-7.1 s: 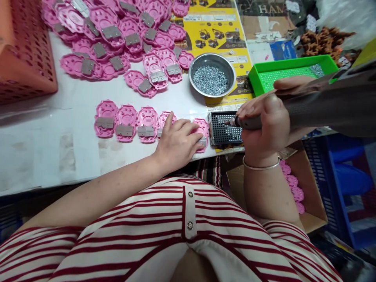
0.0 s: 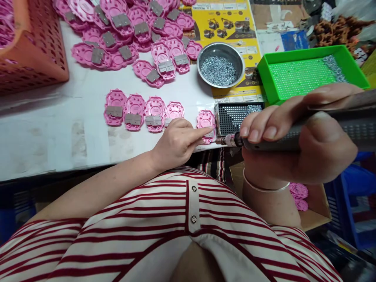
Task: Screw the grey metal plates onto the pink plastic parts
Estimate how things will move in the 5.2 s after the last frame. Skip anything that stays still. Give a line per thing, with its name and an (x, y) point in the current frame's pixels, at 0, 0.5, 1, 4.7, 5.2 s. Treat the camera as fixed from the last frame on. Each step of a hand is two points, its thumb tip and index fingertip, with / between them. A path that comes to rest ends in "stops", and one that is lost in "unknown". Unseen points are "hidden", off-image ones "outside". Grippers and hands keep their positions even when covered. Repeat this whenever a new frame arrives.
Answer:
grey electric screwdriver: hidden hidden (307, 127) (292, 119) (316, 118)
left hand: (203, 137)/(212, 131) (207, 141)/(208, 145) (203, 133)/(207, 129) (212, 140)/(211, 126) (210, 138)/(210, 127)

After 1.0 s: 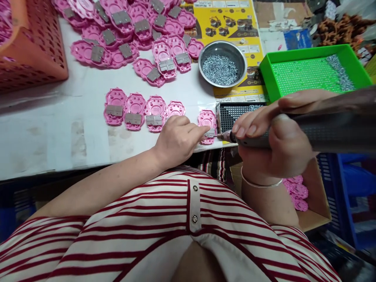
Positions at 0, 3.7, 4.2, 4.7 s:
grey electric screwdriver: (314, 130) (296, 121) (323, 120) (365, 118)
left hand: (204, 134)/(208, 130) (213, 140)/(212, 126) (211, 138)/(211, 127) (212, 142)/(208, 128)
right hand: (269, 124)/(289, 102) (231, 121)/(232, 105) unknown

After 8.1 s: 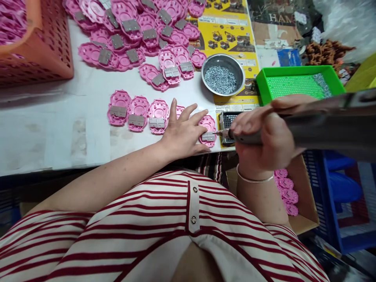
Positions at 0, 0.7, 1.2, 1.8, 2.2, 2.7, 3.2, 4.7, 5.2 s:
grey electric screwdriver: (311, 129) (357, 166) outside outside outside outside outside hidden (300, 119)
pink plastic part with metal plate: (178, 115) (178, 115) (178, 115) (178, 115) (178, 115) (178, 115) (178, 115) (185, 123) (195, 127)
black perforated screw tray: (234, 124) (234, 124) (247, 130) (232, 131) (238, 133) (235, 139) (239, 138) (226, 127) (226, 127)
left hand: (208, 144)/(204, 134) (208, 93)/(202, 63) (226, 143)/(237, 113) (217, 145)/(221, 129) (231, 152)/(222, 136) (268, 125)/(242, 136) (266, 121)/(242, 139) (188, 136)/(193, 127) (198, 140)/(201, 130)

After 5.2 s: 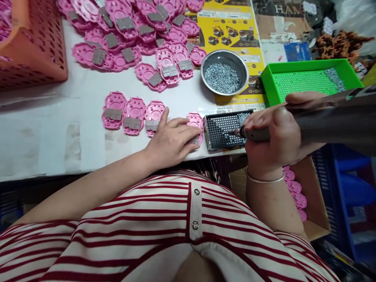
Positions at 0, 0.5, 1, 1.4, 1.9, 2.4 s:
grey electric screwdriver: (317, 121) (313, 121) (303, 127) (292, 133) (287, 126) hidden
left hand: (198, 143)/(201, 132) (197, 143)/(201, 132) (196, 140)/(195, 132) (196, 140)/(196, 134) (195, 139)/(200, 134) (195, 135)/(198, 132)
right hand: (276, 107)/(282, 100) (267, 107)/(264, 102) unknown

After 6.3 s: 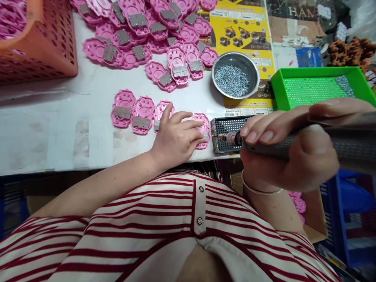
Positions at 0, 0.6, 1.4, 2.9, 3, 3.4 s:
grey electric screwdriver: (323, 145) (298, 126) (293, 123) hidden hidden hidden
right hand: (303, 125)/(294, 139) (256, 115)/(248, 130) (249, 118)/(250, 98) unknown

